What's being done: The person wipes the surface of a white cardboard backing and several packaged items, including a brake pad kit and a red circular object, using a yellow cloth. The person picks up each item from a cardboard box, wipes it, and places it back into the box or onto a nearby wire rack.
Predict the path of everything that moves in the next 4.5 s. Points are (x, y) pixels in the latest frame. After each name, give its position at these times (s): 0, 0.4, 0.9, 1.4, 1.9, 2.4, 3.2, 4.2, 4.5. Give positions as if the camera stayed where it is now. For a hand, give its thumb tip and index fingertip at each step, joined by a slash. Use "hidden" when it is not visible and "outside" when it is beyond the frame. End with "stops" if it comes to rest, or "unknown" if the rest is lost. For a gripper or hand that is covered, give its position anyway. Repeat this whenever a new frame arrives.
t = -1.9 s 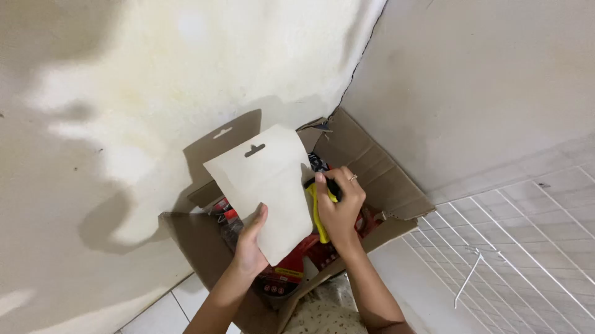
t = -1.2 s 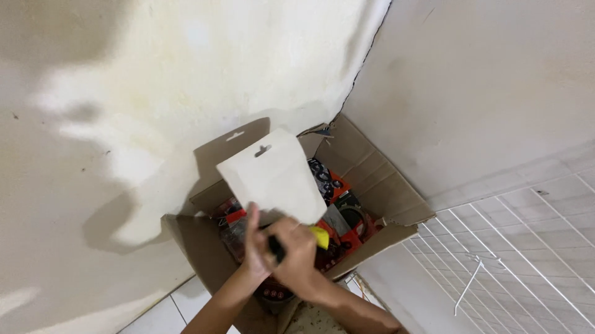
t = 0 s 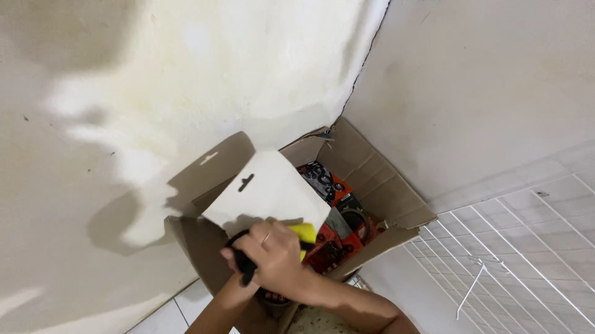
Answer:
brake pad kit with white cardboard backing: (267, 199) (269, 199) (253, 217) (265, 228) (259, 195) (268, 212) (257, 197) (272, 215) (276, 210)
yellow and black cloth: (290, 238) (277, 231) (286, 213) (286, 181) (280, 230) (288, 187) (273, 246) (311, 194) (291, 208)
left hand: (227, 222)/(263, 197) (233, 229)/(261, 205) (215, 262)/(238, 216) (276, 245)/(276, 234) (232, 236)/(253, 228) (250, 226)/(267, 211) (220, 215)/(251, 197) (254, 219)/(276, 207) (250, 223)/(269, 201)
right hand: (242, 224)/(242, 231) (221, 235)/(237, 233) (237, 199)/(248, 203) (268, 149)/(272, 153) (264, 234)/(273, 219) (265, 191)/(265, 193) (260, 242)/(265, 236) (319, 179)/(314, 184) (263, 211)/(270, 203)

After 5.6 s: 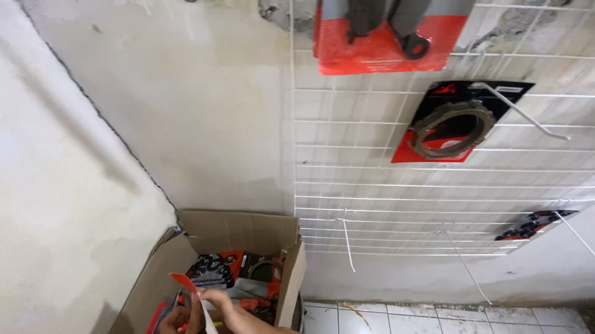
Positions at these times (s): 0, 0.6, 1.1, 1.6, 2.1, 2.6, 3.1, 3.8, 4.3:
brake pad kit with white cardboard backing: (195, 304) (339, 246) (513, 26) (550, 35) (410, 1) (384, 21) hidden hidden hidden
yellow and black cloth: hidden hidden hidden hidden hidden hidden (238, 325) (246, 297) (229, 308)
left hand: (197, 300)/(195, 316) (312, 253)/(314, 239) (459, 33)/outside (518, 48)/outside (372, 22)/outside (339, 150)/(319, 82) (210, 291)/(194, 283) outside outside
right hand: (206, 321)/(199, 295) (365, 228)/(345, 218) outside outside outside (412, 18)/outside (171, 286)/(157, 290) (237, 289)/(225, 291) (198, 306)/(186, 298)

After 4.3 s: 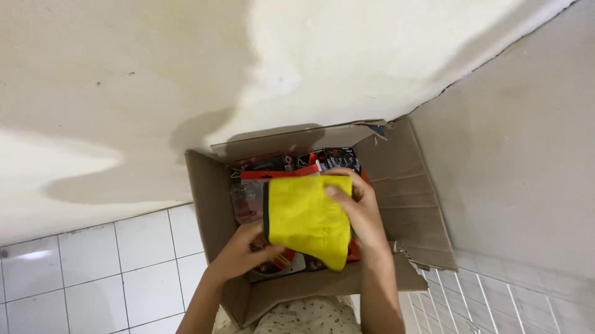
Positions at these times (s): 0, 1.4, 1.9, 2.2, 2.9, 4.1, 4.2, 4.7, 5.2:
yellow and black cloth: (309, 217) (280, 198) (288, 206) (285, 210) (375, 204) (351, 198) (358, 199) (310, 227) (326, 212)
red and grey Yamaha brake pad kit: (307, 172) (307, 172) (307, 172) (307, 172) (307, 172) (332, 205) (333, 206) (276, 222) (274, 222)
left hand: (283, 251)/(288, 224) (268, 224)/(250, 194) (264, 229)/(262, 211) (264, 225)/(257, 209) (269, 218)/(262, 203) (355, 184)/(350, 181) (359, 183)/(356, 182) (221, 209)/(264, 200) (240, 214)/(260, 208)
right hand: (318, 202)/(317, 181) (293, 229)/(295, 184) (312, 218)/(305, 191) (307, 219)/(309, 201) (354, 205)/(361, 180) (351, 211)/(356, 190) (356, 212)/(360, 193) (315, 220)/(321, 200) (329, 224)/(323, 200)

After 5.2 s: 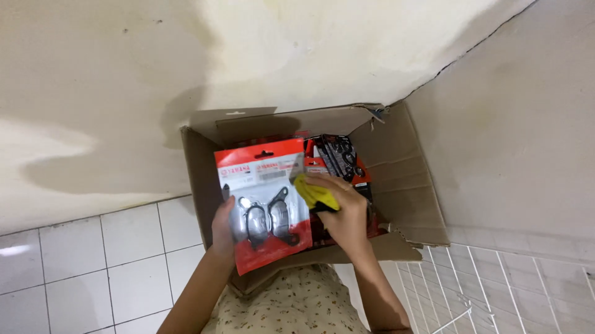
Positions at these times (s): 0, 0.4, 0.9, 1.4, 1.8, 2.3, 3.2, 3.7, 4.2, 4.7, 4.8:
yellow and black cloth: (316, 195) (309, 201) (305, 211) (317, 213) (315, 212) (314, 201) (270, 255) (261, 262) (299, 255) (281, 239) (277, 244)
red and grey Yamaha brake pad kit: (265, 204) (270, 206) (260, 205) (263, 210) (274, 208) (269, 206) (263, 192) (262, 202) (262, 209) (277, 207) (285, 204)
left hand: (230, 198)/(251, 192) (234, 196)/(256, 191) (224, 193)/(247, 186) (232, 197)/(253, 194) (246, 203)/(264, 198) (234, 206)/(253, 196) (214, 220)/(252, 197) (216, 241)/(259, 217) (209, 229)/(256, 207) (247, 221)/(275, 216) (247, 220)/(276, 214)
right hand: (319, 205)/(313, 179) (306, 209)/(295, 190) (312, 215)/(299, 196) (320, 218)/(307, 196) (313, 221)/(303, 202) (312, 212)/(308, 189) (267, 258)/(263, 237) (254, 258)/(257, 238) (285, 248)/(293, 232) (283, 241)/(275, 222) (280, 237)/(269, 218)

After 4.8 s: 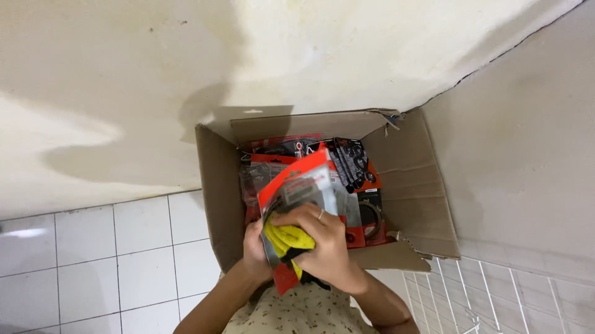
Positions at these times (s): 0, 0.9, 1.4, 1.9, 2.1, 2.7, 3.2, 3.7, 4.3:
yellow and black cloth: (289, 241) (285, 224) (279, 227) (289, 219) (286, 220) (282, 228) (294, 225) (293, 231) (322, 204)
red and grey Yamaha brake pad kit: (299, 202) (315, 214) (309, 217) (300, 222) (281, 220) (304, 220) (298, 221) (303, 205) (293, 214)
left hand: (259, 216)/(287, 212) (265, 228)/(292, 219) (261, 226)/(293, 214) (252, 230)/(285, 218) (249, 224)/(269, 204) (279, 220)/(282, 186) (282, 223)/(285, 187) (279, 223)/(277, 187) (277, 226)/(278, 201)
right hand: (292, 235)/(283, 216) (264, 215)/(279, 198) (267, 215)/(276, 199) (277, 207)/(284, 194) (282, 211)/(280, 197) (265, 225)/(271, 216) (278, 219)/(280, 213) (285, 218)/(292, 205) (305, 195)/(320, 181)

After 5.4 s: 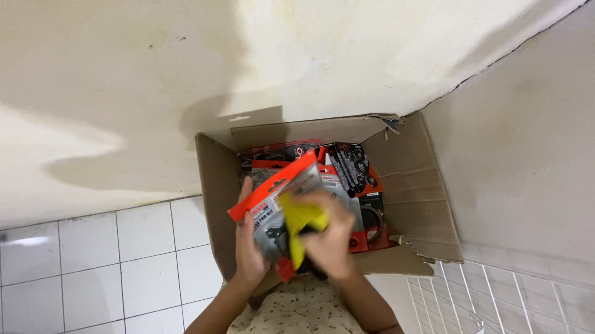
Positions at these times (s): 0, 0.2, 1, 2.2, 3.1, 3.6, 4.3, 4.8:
yellow and black cloth: (301, 221) (303, 216) (277, 252) (295, 247) (271, 261) (293, 243) (326, 220) (325, 214)
red and grey Yamaha brake pad kit: (282, 212) (276, 208) (271, 195) (243, 188) (251, 188) (247, 189) (260, 200) (272, 208)
left hand: (247, 210)/(249, 179) (242, 207)/(244, 177) (225, 201)/(237, 167) (183, 190)/(190, 156) (188, 185)/(198, 152) (187, 185)/(198, 153) (208, 183)/(224, 154) (230, 185)/(248, 161)
right hand: (297, 221)/(301, 199) (300, 223)/(299, 198) (273, 257)/(270, 232) (290, 248)/(290, 232) (269, 266)/(266, 248) (285, 241)/(290, 228) (312, 217)/(321, 202) (312, 212)/(321, 197)

